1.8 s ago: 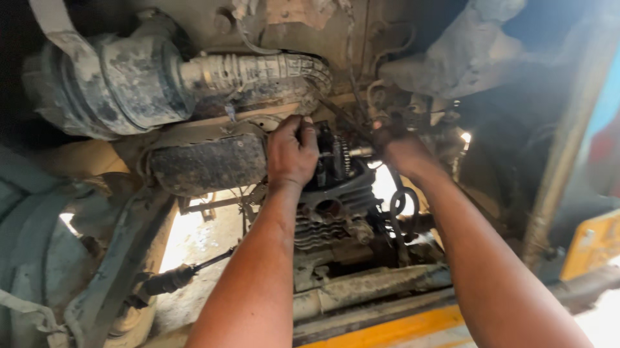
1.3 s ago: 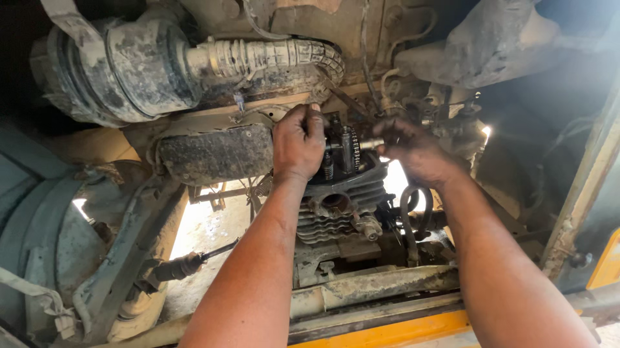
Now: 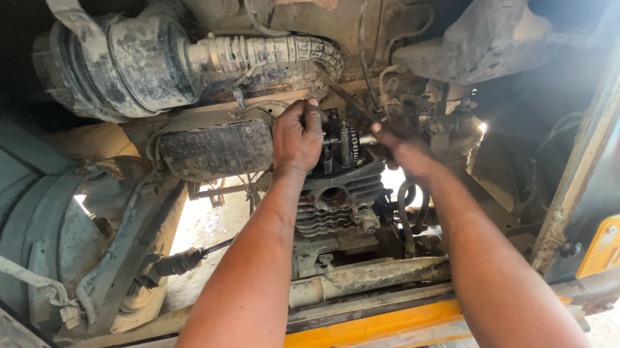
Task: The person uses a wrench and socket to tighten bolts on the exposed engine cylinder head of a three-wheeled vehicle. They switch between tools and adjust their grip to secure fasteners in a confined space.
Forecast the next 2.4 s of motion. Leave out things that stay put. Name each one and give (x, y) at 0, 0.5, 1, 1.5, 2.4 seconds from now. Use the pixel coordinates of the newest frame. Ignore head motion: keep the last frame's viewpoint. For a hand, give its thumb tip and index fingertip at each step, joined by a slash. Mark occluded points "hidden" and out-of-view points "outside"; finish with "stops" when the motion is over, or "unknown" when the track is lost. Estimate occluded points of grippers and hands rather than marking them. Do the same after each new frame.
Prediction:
silver tubular socket: (371, 139) (375, 138) (375, 139) (410, 144) hidden
right hand: (379, 133)/(378, 139) (379, 139)/(378, 130) (378, 138)/(376, 124) (402, 115)/(397, 120) (373, 140)/(368, 129)

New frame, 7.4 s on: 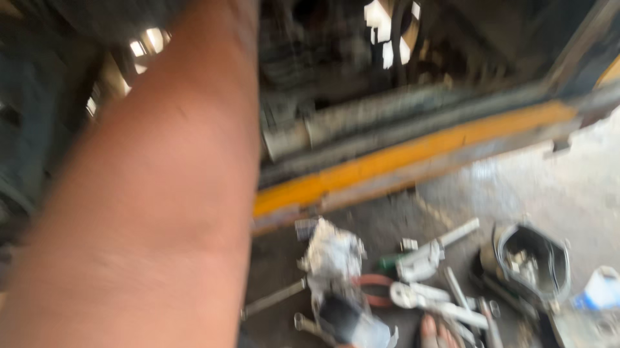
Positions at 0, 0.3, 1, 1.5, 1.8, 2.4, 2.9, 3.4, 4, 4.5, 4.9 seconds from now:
long silver ring wrench: hidden hidden (379, 50) (425, 64) (431, 71) (433, 68) (434, 67) (450, 41) outside (454, 17) (437, 73)
silver tubular socket: hidden hidden hidden (364, 33) (333, 55) (326, 81) hidden hidden hidden hidden hidden

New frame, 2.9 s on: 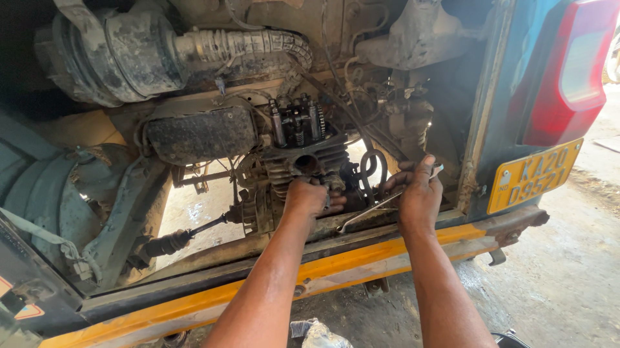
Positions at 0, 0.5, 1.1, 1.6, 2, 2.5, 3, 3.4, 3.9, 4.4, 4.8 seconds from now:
long silver ring wrench: (389, 199) (393, 185) (418, 160) (389, 175) (387, 204) (389, 174) (382, 181) (388, 178) (388, 178) (388, 183) (387, 189)
left hand: (326, 189)/(331, 184) (331, 183)/(333, 184) (332, 183)/(329, 179) (335, 181)/(334, 185) (336, 182)/(327, 187) (344, 181)/(335, 177) (343, 206)/(349, 198) (346, 200)/(348, 193) (345, 214)/(346, 203) (340, 223)/(350, 216) (343, 216)/(349, 212)
right hand: (431, 157)/(402, 166) (387, 175)/(381, 168) (410, 148)/(399, 148) (356, 198)/(358, 190) (363, 208)/(366, 200) (358, 193)/(356, 186) (402, 157)/(426, 142) (435, 150)/(434, 142) (436, 126)/(425, 149) (429, 136)/(429, 163) (423, 146)/(422, 167)

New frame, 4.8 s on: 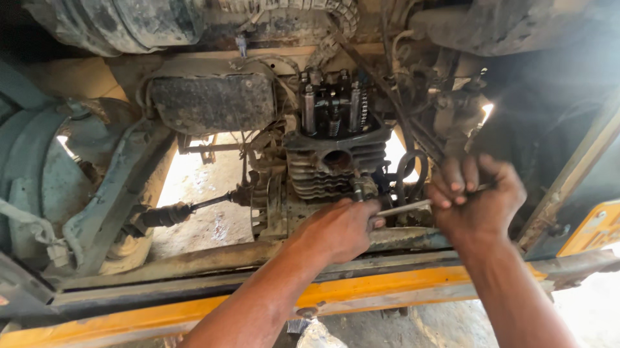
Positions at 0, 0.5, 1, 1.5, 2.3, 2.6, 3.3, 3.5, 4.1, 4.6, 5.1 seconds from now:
long silver ring wrench: (429, 203) (430, 194) (435, 189) (436, 186) (429, 176) (452, 189) (454, 185) (455, 186) (447, 179) (447, 168) (450, 169)
left hand: (370, 227)/(376, 220) (358, 236)/(377, 212) (364, 230)/(371, 224) (366, 227)/(371, 224) (372, 229)/(370, 216) (396, 231)/(392, 224) (391, 221)/(386, 213) (389, 222)/(386, 211) (394, 226)/(392, 213) (446, 211)/(427, 199) (438, 207)/(417, 217)
right hand: (486, 158)/(480, 184) (484, 143)/(482, 178) (477, 139)/(481, 171) (468, 138)/(477, 169) (474, 87)/(468, 107) (517, 104)/(508, 126) (537, 109)/(514, 135) (525, 124)/(507, 139) (470, 121)/(468, 157) (455, 114)/(469, 157) (445, 120)/(462, 159)

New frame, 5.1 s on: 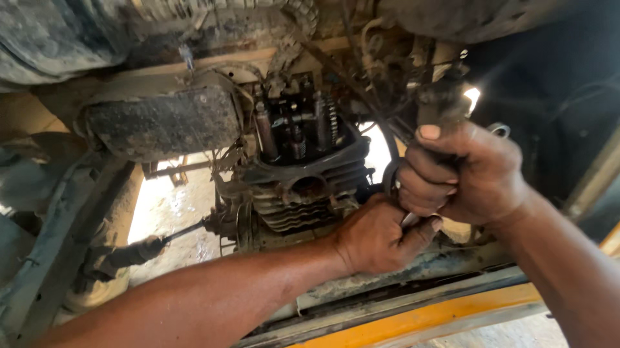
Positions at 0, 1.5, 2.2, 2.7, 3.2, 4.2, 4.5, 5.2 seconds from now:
long silver ring wrench: (447, 184) (406, 272) (471, 282) (456, 279) (456, 281) (459, 303) hidden hidden
silver tubular socket: hidden (427, 273) (407, 244) (388, 247) (393, 239) (441, 231) outside hidden
left hand: (437, 228)/(413, 239) (378, 197)/(408, 219) (354, 235)/(363, 220) (356, 237)/(365, 232) (360, 239)/(367, 226) (389, 255)/(376, 220) (383, 232)/(370, 209) (372, 205)/(375, 199)
right hand: (436, 128)/(462, 174) (379, 287)/(382, 264) (388, 233)/(397, 218) (371, 241)/(379, 223) (370, 236)/(388, 223) (414, 234)/(416, 210) outside (380, 232)/(388, 220)

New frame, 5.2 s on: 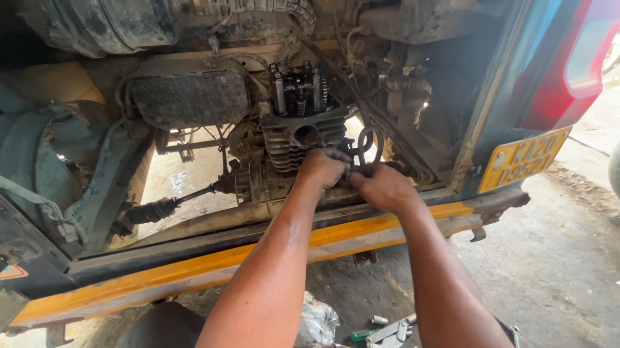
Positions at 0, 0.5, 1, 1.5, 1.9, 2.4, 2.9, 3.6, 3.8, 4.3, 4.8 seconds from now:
left hand: (350, 166)/(352, 162) (347, 163)/(341, 165) (351, 168)/(346, 171) (356, 158)/(351, 168) (354, 162)/(351, 168) (351, 162)/(349, 168) (348, 161)/(348, 166) (346, 163)/(348, 165) (338, 161)/(342, 167) (324, 158)/(318, 164) (326, 157)/(327, 166)
right hand: (352, 174)/(359, 170) (347, 174)/(358, 174) (344, 180)/(359, 181) (347, 179)/(360, 178) (345, 174)/(360, 180) (346, 171)/(364, 180) (346, 174)/(361, 178) (346, 175)/(362, 179) (350, 174)/(364, 177) (333, 173)/(345, 175) (341, 159)/(348, 181)

